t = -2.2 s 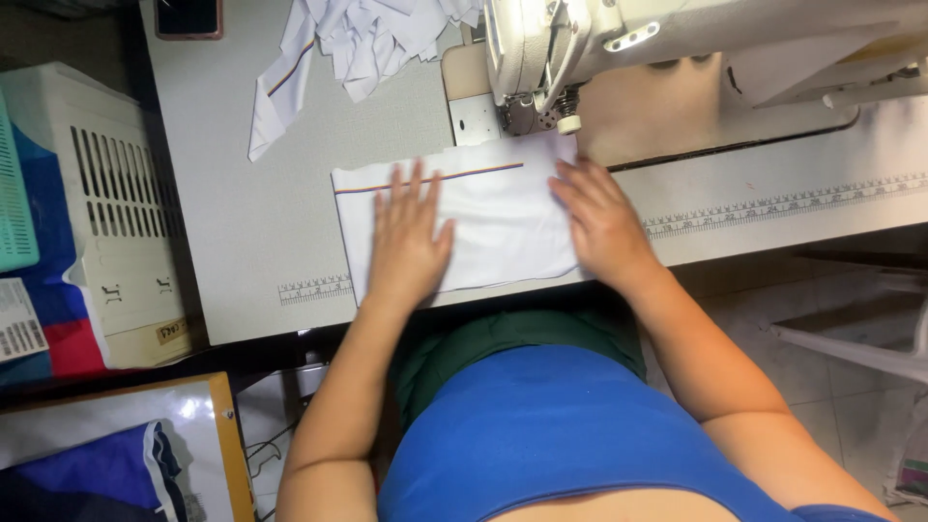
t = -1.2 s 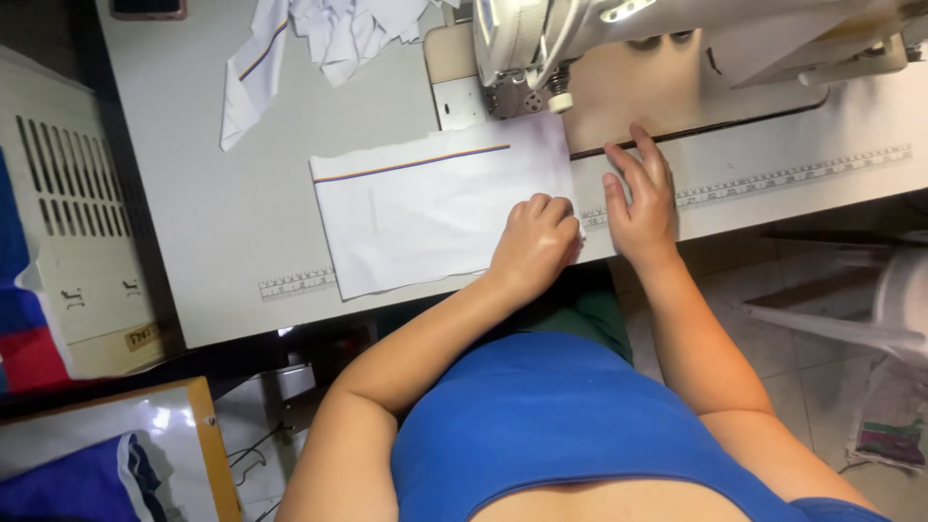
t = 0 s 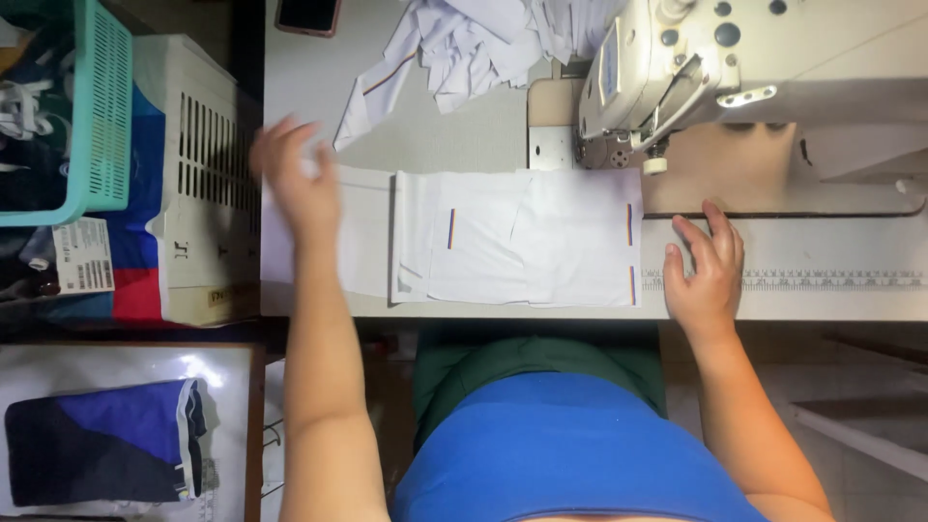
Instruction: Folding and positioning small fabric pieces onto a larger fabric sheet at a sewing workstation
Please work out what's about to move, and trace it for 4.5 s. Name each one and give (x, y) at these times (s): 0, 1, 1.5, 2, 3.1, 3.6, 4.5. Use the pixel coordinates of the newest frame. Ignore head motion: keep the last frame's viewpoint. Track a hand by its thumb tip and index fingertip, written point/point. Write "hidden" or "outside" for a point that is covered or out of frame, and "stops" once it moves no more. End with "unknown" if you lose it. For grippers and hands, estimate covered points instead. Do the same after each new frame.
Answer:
small white fabric piece: hidden outside (511, 205) (500, 218) (508, 204) (523, 205) hidden
left hand: (316, 145)/(306, 127) outside (498, 190)/(507, 181) (466, 209)/(466, 207) (475, 201)/(467, 189) outside (548, 192)/(556, 185)
right hand: (677, 246)/(678, 222) (676, 256)/(663, 241) (533, 203)/(527, 190) (537, 216)/(540, 201) (552, 206)/(556, 193) (579, 237)/(574, 226) (544, 233)/(573, 169)

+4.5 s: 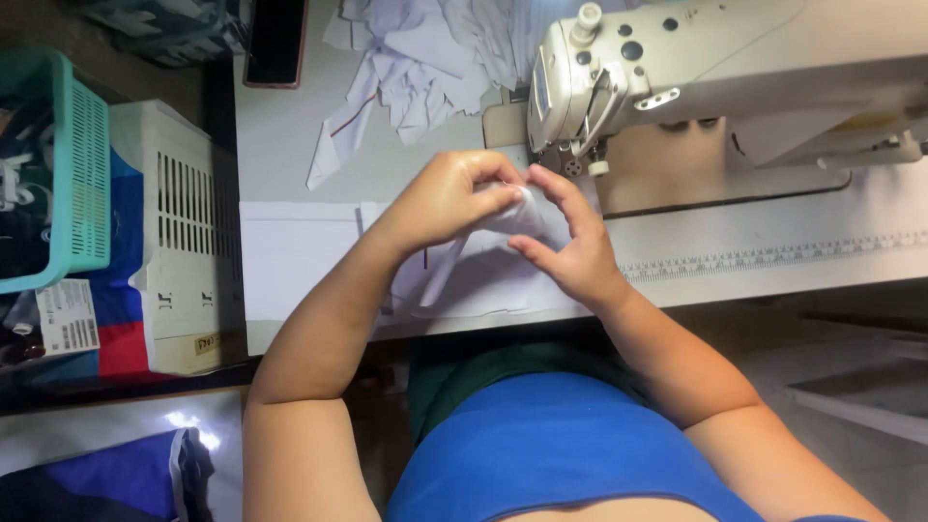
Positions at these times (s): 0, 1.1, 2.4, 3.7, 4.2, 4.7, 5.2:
wide white fabric piece: (486, 239) (629, 256) (489, 281) (461, 258) (464, 259) (469, 256) (474, 262)
left hand: (514, 196)/(520, 189) (589, 236)/(589, 231) (434, 273)/(434, 262) (419, 300)/(417, 297) (413, 310)/(411, 308) (417, 313)/(413, 310) (428, 312)/(421, 303)
right hand: (515, 234)/(534, 172) (675, 243)/(668, 252) (547, 271)/(546, 255) (543, 271)/(535, 250) (544, 269)/(536, 247) (546, 260)/(537, 216) (556, 258)/(551, 209)

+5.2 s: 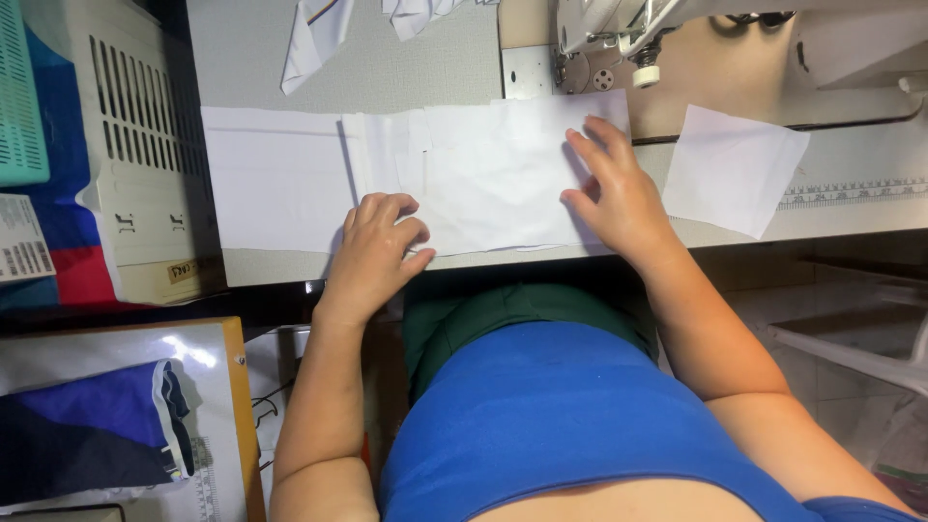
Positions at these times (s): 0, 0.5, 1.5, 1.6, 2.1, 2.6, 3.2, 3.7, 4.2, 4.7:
square white fabric piece: (734, 170) (729, 163) (712, 170) (670, 188) (475, 194) (451, 222) (466, 230) (422, 223) (420, 211) (418, 175)
left hand: (427, 252)/(420, 242) (561, 236)/(562, 166) (252, 212)/(215, 170) (280, 198)/(233, 152) (463, 215)/(455, 203) (421, 248)/(414, 224) (461, 239)/(452, 234) (380, 224)/(371, 211) (370, 220)/(382, 169) (366, 189)/(361, 136)
right hand: (573, 196)/(573, 136) (720, 180)/(736, 165) (748, 148)/(773, 140) (695, 159)/(714, 145) (507, 180)/(512, 142) (486, 188)/(478, 152) (488, 182)/(486, 172) (448, 161)/(455, 151) (468, 172)/(470, 165) (466, 132)/(463, 127)

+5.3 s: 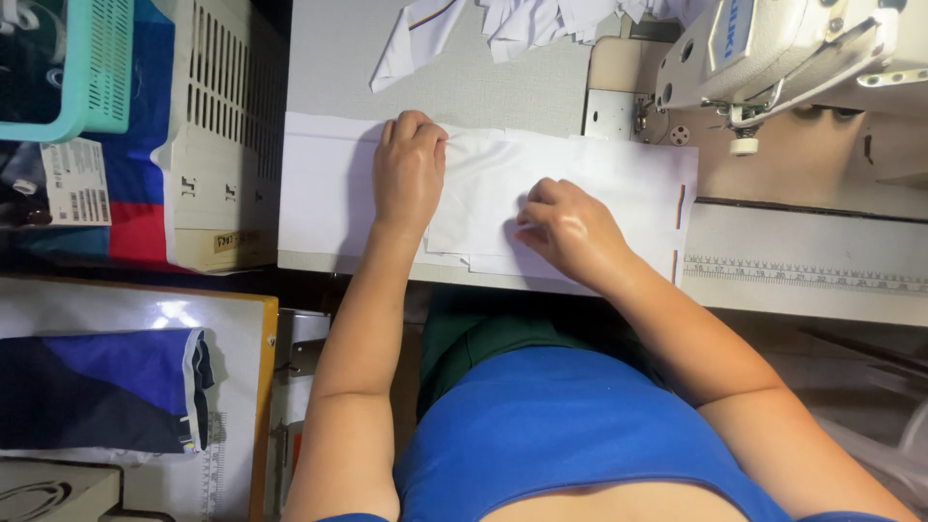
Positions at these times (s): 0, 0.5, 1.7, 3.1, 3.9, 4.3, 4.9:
small white fabric strip: hidden hidden hidden outside (518, 220) (498, 165) (492, 154)
left hand: (438, 146)/(440, 142) (438, 229)/(437, 221) (445, 147)/(448, 132) outside (479, 187)/(485, 176) (455, 156)/(442, 136) (448, 149)/(429, 119)
right hand: (526, 238)/(529, 227) (521, 253)/(526, 249) (520, 270)/(523, 261) (605, 263)/(598, 259) (555, 228)/(553, 226) (540, 181)/(541, 160) (553, 170)/(552, 139)

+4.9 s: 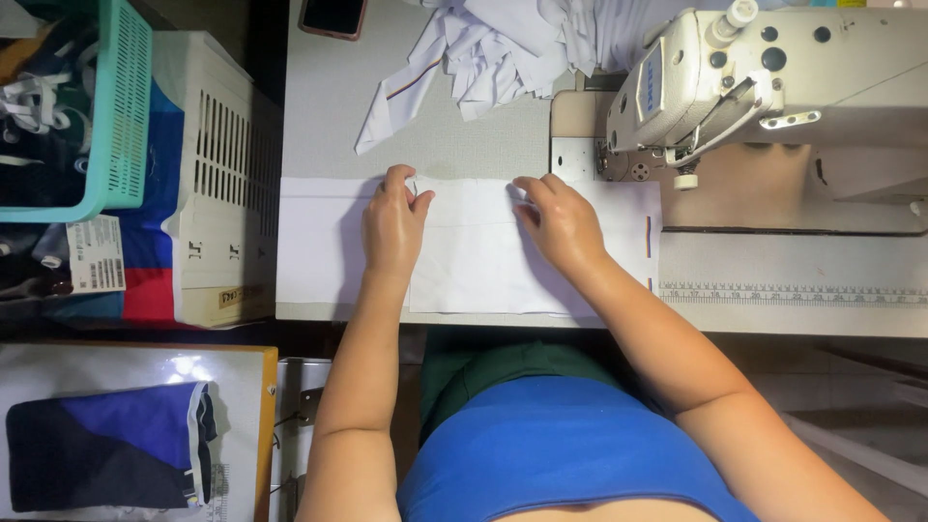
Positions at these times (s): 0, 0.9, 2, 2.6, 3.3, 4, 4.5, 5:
small white fabric strip: (464, 203) (518, 207) hidden hidden hidden hidden hidden hidden
long white fabric piece: hidden outside (513, 274) (510, 216) (523, 216) (546, 248) (547, 262) (546, 243)
left hand: (428, 199)/(408, 175) outside (444, 268)/(458, 250) (447, 203)/(428, 177) (462, 206)/(447, 182) (457, 246)/(462, 232) (455, 274)/(482, 268) (476, 247)/(466, 247)
right hand: (524, 212)/(520, 185) (612, 267)/(604, 249) (573, 261)/(571, 247) (575, 204)/(583, 187) (586, 204)/(597, 187) (633, 239)/(631, 211) (627, 281)/(619, 268) (624, 232)/(624, 229)

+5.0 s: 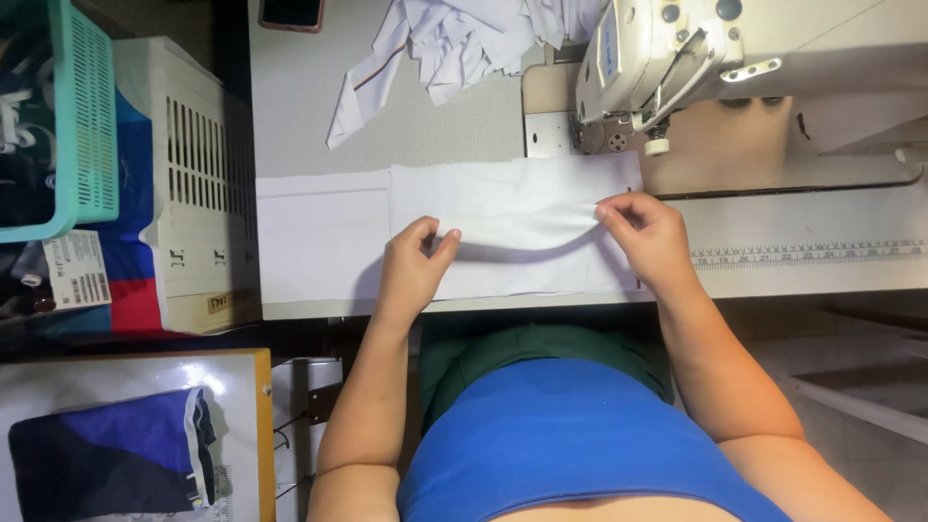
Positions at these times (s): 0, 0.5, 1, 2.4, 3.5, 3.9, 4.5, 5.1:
long white fabric piece: (522, 228) (521, 204) (516, 209) (533, 203) (533, 203) (533, 203) (533, 203) hidden
white fabric scrap: hidden hidden hidden hidden hidden hidden outside (501, 105)
left hand: (454, 238)/(445, 238) (440, 214)/(456, 188) (445, 226)/(446, 184) (494, 240)/(481, 191) outside outside outside (501, 35)/(493, 57)
right hand: (602, 210)/(602, 207) (614, 176)/(618, 171) (590, 196)/(583, 190) (571, 240)/(564, 206) (673, 246)/(668, 223) (658, 233)/(647, 212) (708, 256)/(696, 235) (633, 237)/(618, 215)

